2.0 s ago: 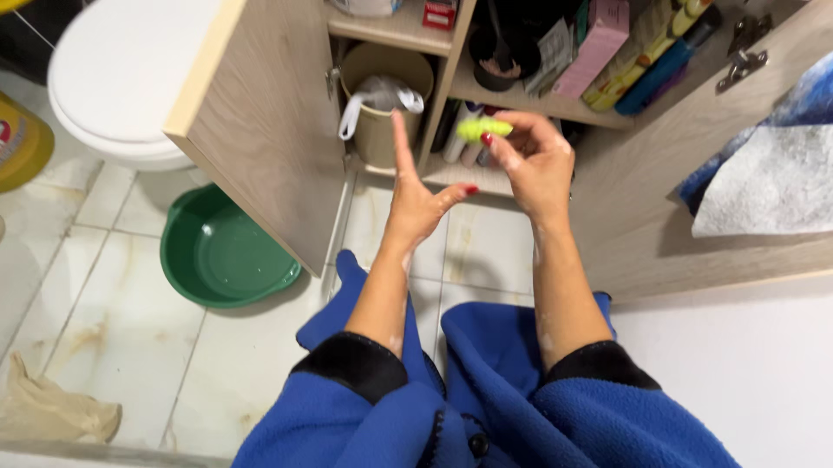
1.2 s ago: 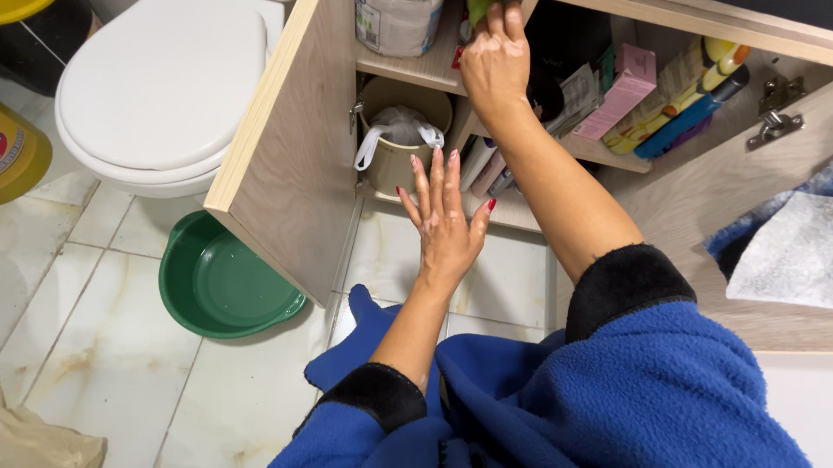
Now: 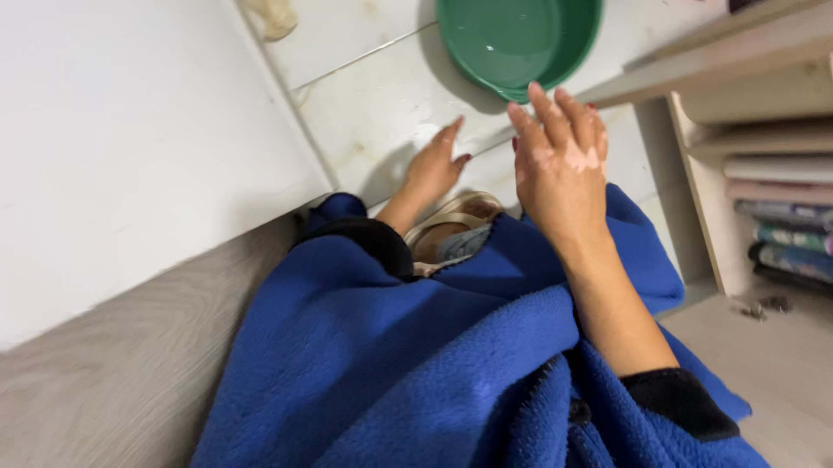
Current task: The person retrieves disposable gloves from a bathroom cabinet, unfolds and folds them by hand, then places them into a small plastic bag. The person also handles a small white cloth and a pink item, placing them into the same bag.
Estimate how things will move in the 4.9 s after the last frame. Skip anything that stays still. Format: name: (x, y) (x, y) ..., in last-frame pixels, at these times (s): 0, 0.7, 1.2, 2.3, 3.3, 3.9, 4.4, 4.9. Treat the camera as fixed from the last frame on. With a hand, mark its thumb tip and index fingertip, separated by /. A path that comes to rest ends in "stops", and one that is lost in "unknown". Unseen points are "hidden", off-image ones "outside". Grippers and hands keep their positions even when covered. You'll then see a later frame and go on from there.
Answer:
beige plastic bag: (272, 17) (272, 17) (272, 17) (563, 53) outside outside outside outside
left hand: (468, 158)/(456, 117) (352, 84)/(324, 54) (326, 36)/(317, 19) (553, 16)/outside outside outside outside outside
right hand: (521, 142)/(517, 108) (406, 129)/(368, 97) (417, 121)/(384, 93) (561, 118)/(627, 56) outside outside outside outside

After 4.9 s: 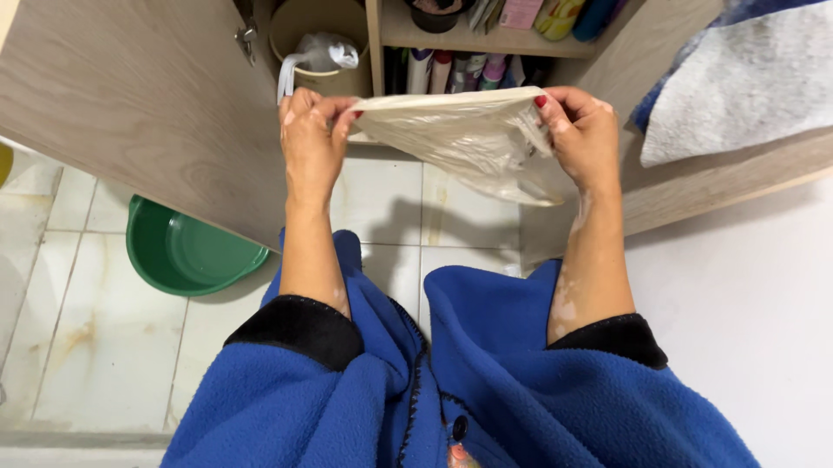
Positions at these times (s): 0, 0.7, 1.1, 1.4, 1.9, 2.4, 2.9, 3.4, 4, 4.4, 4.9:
beige plastic bag: (458, 138) (470, 169) (458, 153) (494, 156) (392, 154) (377, 225) (394, 175) (412, 173) (415, 162) (406, 153) (400, 164)
white and blue cleaning cloth: (742, 81) (761, 62) (829, 87) (409, 62) (447, 139) (357, 124) (422, 231) outside outside (761, 41) (761, 41)
left hand: (357, 114)/(350, 99) (363, 108)/(365, 120) (360, 109)/(357, 123) (367, 111)/(395, 94) (335, 100)/(361, 78) (360, 103)/(378, 111) (355, 87)/(365, 109) (387, 117)/(405, 129) (389, 109)/(408, 114) (365, 78)/(400, 77) (348, 121)/(336, 83)
right hand: (537, 101)/(534, 98) (827, 89)/outside (748, 132)/(824, 87) (376, 155)/(378, 104) (455, 159)/(450, 131) (372, 171)/(366, 127) (419, 190)/(406, 195) (740, 75)/(824, 18) (675, 46)/outside (444, 163)/(460, 79) (497, 148)/(498, 101)

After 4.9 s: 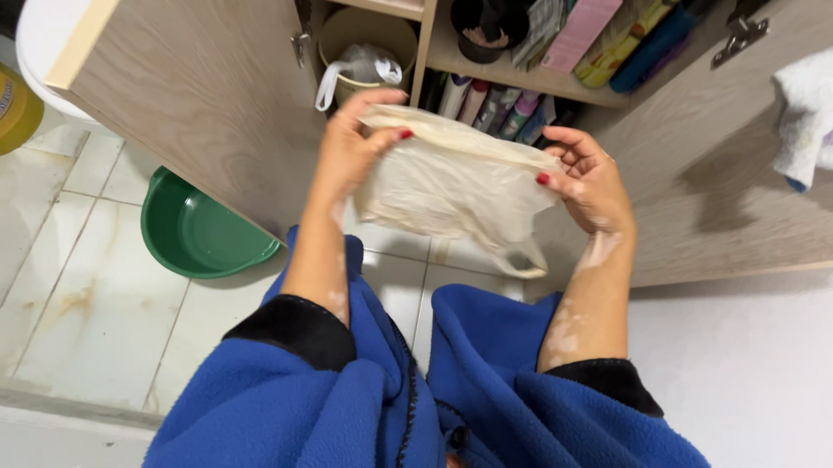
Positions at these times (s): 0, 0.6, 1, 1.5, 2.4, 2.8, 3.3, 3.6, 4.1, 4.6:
beige plastic bag: (453, 182) (469, 161) (458, 165) (469, 179) (466, 167) (479, 147) (452, 193) (446, 184) (484, 160) (462, 171)
left hand: (405, 135)/(400, 99) (372, 124)/(373, 121) (348, 116)/(353, 113) (358, 152)/(365, 151) (350, 132)/(358, 127) (366, 125)/(374, 101) (429, 153)/(435, 142) (460, 148)/(449, 115) (443, 148)/(444, 135) (443, 176)/(429, 119)
right hand: (541, 179)/(548, 135) (558, 179)/(570, 155) (557, 174)/(558, 154) (593, 178)/(585, 163) (585, 163)/(601, 150) (607, 169)/(622, 148) (543, 159)/(599, 103) (465, 157)/(466, 137) (530, 149)/(581, 100) (518, 139)/(520, 123)

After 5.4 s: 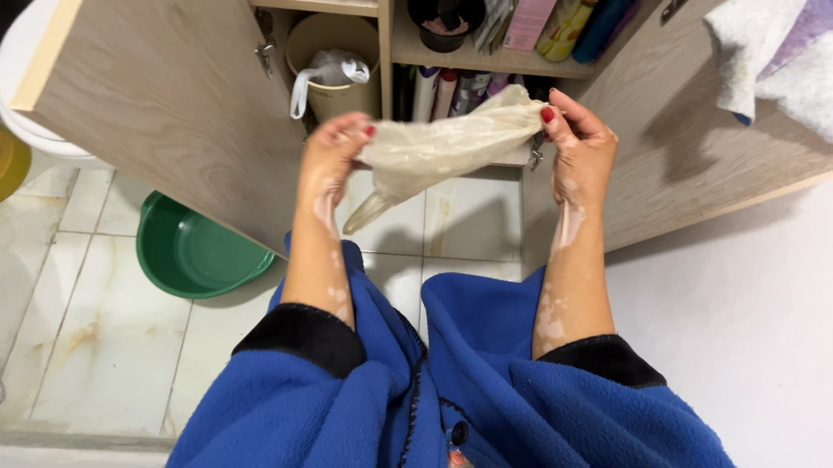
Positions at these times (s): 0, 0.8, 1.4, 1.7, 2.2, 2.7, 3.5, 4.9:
beige plastic bag: (442, 147) (415, 155) (407, 279) (406, 286) (423, 293) (425, 287) (424, 292) (424, 294)
left hand: (369, 132)/(363, 114) (285, 137)/(303, 125) (263, 288)/(277, 281) (307, 344)/(299, 283) (329, 327)/(355, 313) (328, 309)/(341, 302) (337, 328)/(344, 310) (347, 298)/(343, 294)
right hand: (545, 110)/(557, 91) (564, 159)/(554, 150) (516, 319)/(519, 315) (514, 337)/(517, 329) (523, 349)/(518, 333) (529, 334)/(522, 321) (525, 327)/(528, 311) (523, 313)/(520, 303)

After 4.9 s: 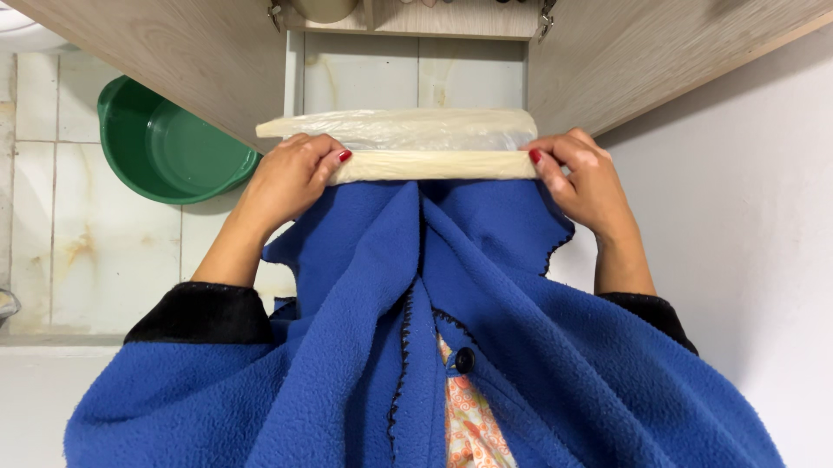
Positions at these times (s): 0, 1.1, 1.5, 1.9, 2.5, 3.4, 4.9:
beige plastic bag: (427, 146) (429, 148) (429, 148) (423, 154) (425, 140) outside outside
left hand: (344, 155)/(340, 155) (351, 157)/(354, 143) (351, 159)/(348, 152) (354, 149)/(365, 148) (349, 129)/(345, 131) outside outside
right hand: (536, 157)/(532, 147) (524, 162)/(516, 154) (529, 154)/(525, 146) (516, 158)/(511, 148) (520, 126)/(518, 115) outside outside

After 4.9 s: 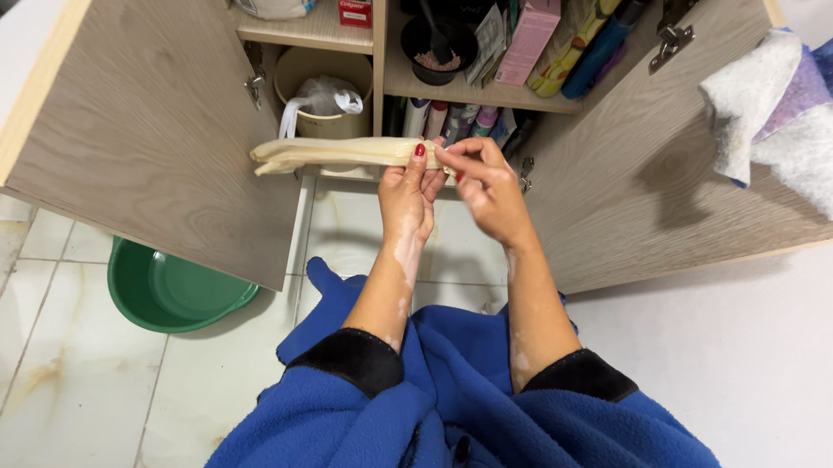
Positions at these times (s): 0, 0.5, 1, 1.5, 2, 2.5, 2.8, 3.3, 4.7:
beige plastic bag: (354, 152) (341, 134) (308, 113) (363, 130) (397, 139) (417, 144) (426, 140) (428, 116) (414, 134)
left hand: (416, 148)/(423, 142) (433, 154)/(432, 136) (436, 155)/(435, 142) (438, 167)/(452, 161) (423, 160)/(441, 159) (424, 160)/(445, 168) (423, 160)/(439, 167) (422, 165)/(440, 158) (428, 176)/(446, 170)
right hand: (459, 184)/(443, 153) (458, 164)/(463, 162) (453, 183)/(445, 165) (448, 185)/(451, 169) (453, 193)/(447, 180) (450, 181)/(448, 165) (456, 187)/(452, 172) (450, 180)/(462, 161) (439, 183)/(448, 171)

